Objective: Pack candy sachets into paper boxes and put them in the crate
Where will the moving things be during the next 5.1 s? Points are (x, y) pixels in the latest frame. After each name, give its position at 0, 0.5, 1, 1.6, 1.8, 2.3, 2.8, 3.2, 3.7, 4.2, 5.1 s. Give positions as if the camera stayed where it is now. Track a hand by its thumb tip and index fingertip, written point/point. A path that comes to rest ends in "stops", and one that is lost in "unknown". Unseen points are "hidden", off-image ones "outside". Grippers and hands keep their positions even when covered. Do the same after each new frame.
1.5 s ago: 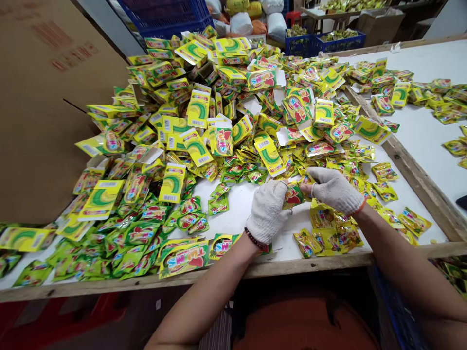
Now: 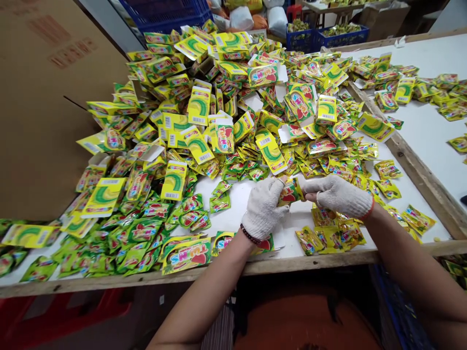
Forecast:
yellow-green paper candy box: (289, 192) (291, 191) (299, 189) (293, 201) (288, 206) (290, 233) (255, 248) stops
bunch of candy sachets: hidden hidden hidden hidden hidden hidden hidden hidden (290, 212) (291, 197) (298, 192)
left hand: (284, 201)/(286, 177) (287, 200)/(286, 178) (291, 202)/(286, 179) (294, 189)/(284, 190) (292, 186)/(281, 192) (282, 240)/(288, 220) (270, 224)/(273, 214) (308, 236)/(306, 228) (294, 224)/(291, 216) (297, 204)/(290, 198) (289, 192)/(288, 197)
right hand: (306, 199)/(306, 203) (295, 207)/(285, 205) (296, 211)/(286, 209) (305, 177)/(304, 176) (301, 177)/(301, 175) (305, 190)/(304, 190) (311, 237)/(307, 237) (300, 191)/(302, 194) (296, 204)/(292, 206) (292, 201)/(290, 195) (296, 193)/(293, 185)

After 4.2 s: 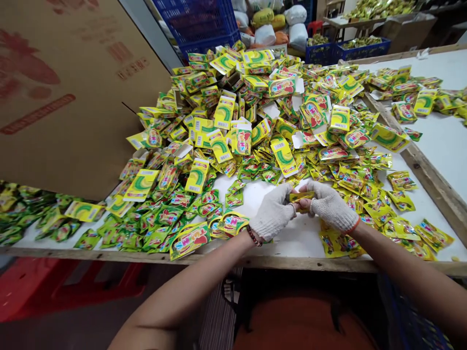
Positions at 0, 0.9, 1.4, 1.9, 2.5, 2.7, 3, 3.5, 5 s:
yellow-green paper candy box: (284, 156) (284, 156) (284, 156) (291, 175) (304, 195) (298, 192) (301, 198) (301, 197) (285, 240)
bunch of candy sachets: (299, 198) (305, 194) (305, 190) (319, 177) (325, 177) (323, 177) (318, 192) (315, 190) hidden
left hand: (304, 204)/(298, 199) (297, 192)/(296, 198) (305, 196)/(297, 197) (282, 169)/(290, 167) (300, 201)/(299, 175) (292, 201)/(292, 180) (290, 205)/(296, 187) (295, 205)/(297, 190) (284, 218)/(287, 209)
right hand: (299, 201)/(298, 196) (304, 194)/(301, 187) (304, 194)/(308, 184) (315, 181)/(313, 174) (320, 177)/(316, 170) (318, 175)/(315, 172) (312, 194)/(309, 190) (310, 190)/(309, 185) (331, 206)/(327, 200)

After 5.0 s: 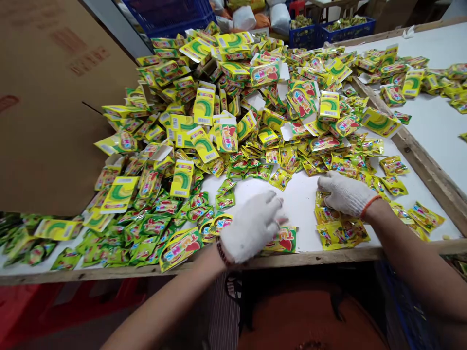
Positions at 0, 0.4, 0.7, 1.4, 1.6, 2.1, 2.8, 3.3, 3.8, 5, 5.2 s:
yellow-green paper candy box: (267, 137) (267, 137) (267, 137) (267, 137) (267, 137) (272, 132) (288, 162) (287, 188) (295, 192) (306, 217) (315, 236)
bunch of candy sachets: hidden hidden (302, 190) (294, 186) (299, 188) (314, 169) (312, 169) (319, 172) (315, 188) hidden hidden
left hand: (279, 215)/(281, 206) (263, 173)/(265, 174) (283, 181)/(283, 184) (296, 186)/(288, 190) (296, 180)/(288, 191) (269, 140)/(272, 137) (285, 179)/(293, 153) (287, 195)/(283, 182) (287, 200)/(294, 180) (315, 230)/(304, 207) (322, 246)/(313, 220)
right hand: (325, 198)/(321, 192) (321, 194)/(322, 193) (310, 185)/(315, 186) (297, 186)/(306, 188) (296, 185)/(297, 179) (312, 165)/(316, 158) (311, 166)/(312, 160) (317, 165)/(318, 161) (312, 181)/(311, 183) (327, 169)/(332, 176) (342, 174)/(349, 168)

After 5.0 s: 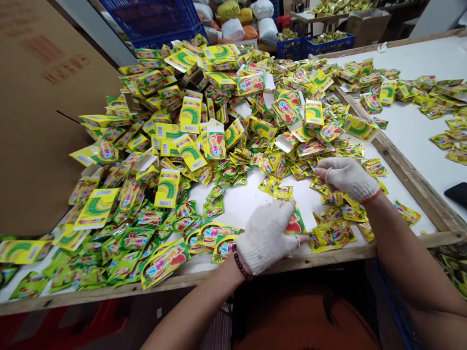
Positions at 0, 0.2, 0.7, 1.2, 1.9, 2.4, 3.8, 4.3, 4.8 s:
yellow-green paper candy box: (294, 222) (303, 240) (291, 242) stops
yellow-green paper candy box: (216, 143) (216, 143) (216, 143) (216, 143) (216, 143) (214, 136) (279, 198) (278, 197) (286, 204)
bunch of candy sachets: hidden (331, 173) (314, 174) (291, 194) (288, 191) (286, 190) (291, 193) hidden hidden
left hand: (304, 234)/(292, 212) (311, 249)/(302, 224) (244, 171)/(246, 170) (281, 189)/(276, 181) (290, 196)/(280, 189) (226, 147)/(211, 139) (277, 206)/(275, 188) (278, 205)/(277, 182) (293, 220)/(281, 195)
right hand: (312, 173)/(318, 180) (328, 178)/(334, 172) (311, 182)/(315, 179) (297, 195)/(295, 194) (289, 192)/(290, 184) (290, 184)/(294, 184) (288, 190)/(287, 194) (290, 201)/(283, 201) (305, 181)/(300, 180)

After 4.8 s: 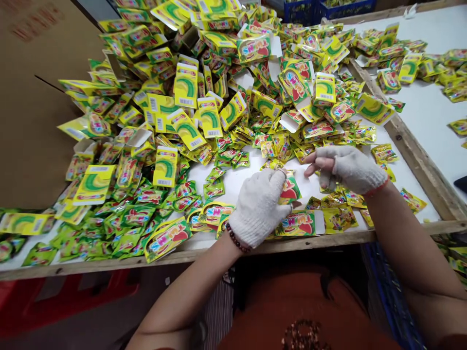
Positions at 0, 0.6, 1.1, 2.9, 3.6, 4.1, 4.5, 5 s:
yellow-green paper candy box: (225, 227) (202, 236) (147, 231) (140, 232) stops
yellow-green paper candy box: (289, 187) (273, 215) (241, 201) (235, 196) stops
yellow-green paper candy box: (295, 85) (295, 85) (295, 85) (295, 85) (304, 174) (284, 173) (288, 176) (290, 180)
yellow-green paper candy box: (167, 239) (149, 243) (113, 267) (108, 269) stops
yellow-green paper candy box: (217, 214) (197, 216) (152, 207) (155, 203) stops
bunch of candy sachets: hidden (312, 201) (302, 186) (310, 162) (313, 192) (315, 157) (316, 167) (314, 174)
left hand: (295, 203)/(284, 177) (271, 227)/(278, 215) (238, 194)/(240, 187) (285, 135)/(290, 128) (308, 206)/(305, 148) (284, 184)/(274, 167) (292, 189)/(279, 169) (288, 190)/(282, 168)
right hand: (312, 163)/(305, 162) (314, 202)/(308, 194) (306, 185)/(299, 183) (306, 158)/(307, 151) (306, 186)/(295, 175) (312, 150)/(314, 146) (311, 161)/(311, 160) (311, 169)/(315, 169)

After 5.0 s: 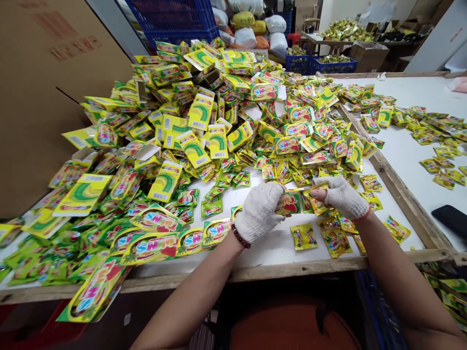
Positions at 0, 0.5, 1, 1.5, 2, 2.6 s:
yellow-green paper candy box: (289, 202) (288, 195) (290, 200) (283, 203) (264, 207) (264, 207)
bunch of candy sachets: (312, 198) (304, 187) hidden hidden hidden hidden
left hand: (287, 212)/(282, 190) (287, 208)/(280, 189) (288, 210)/(284, 187) (279, 214)/(277, 189) (247, 182)/(245, 181) (243, 180)/(243, 182)
right hand: (309, 193)/(313, 194) (304, 189)/(305, 190) (298, 211)/(287, 210) (292, 212)/(286, 216) (294, 188)/(301, 178) (296, 186)/(301, 180)

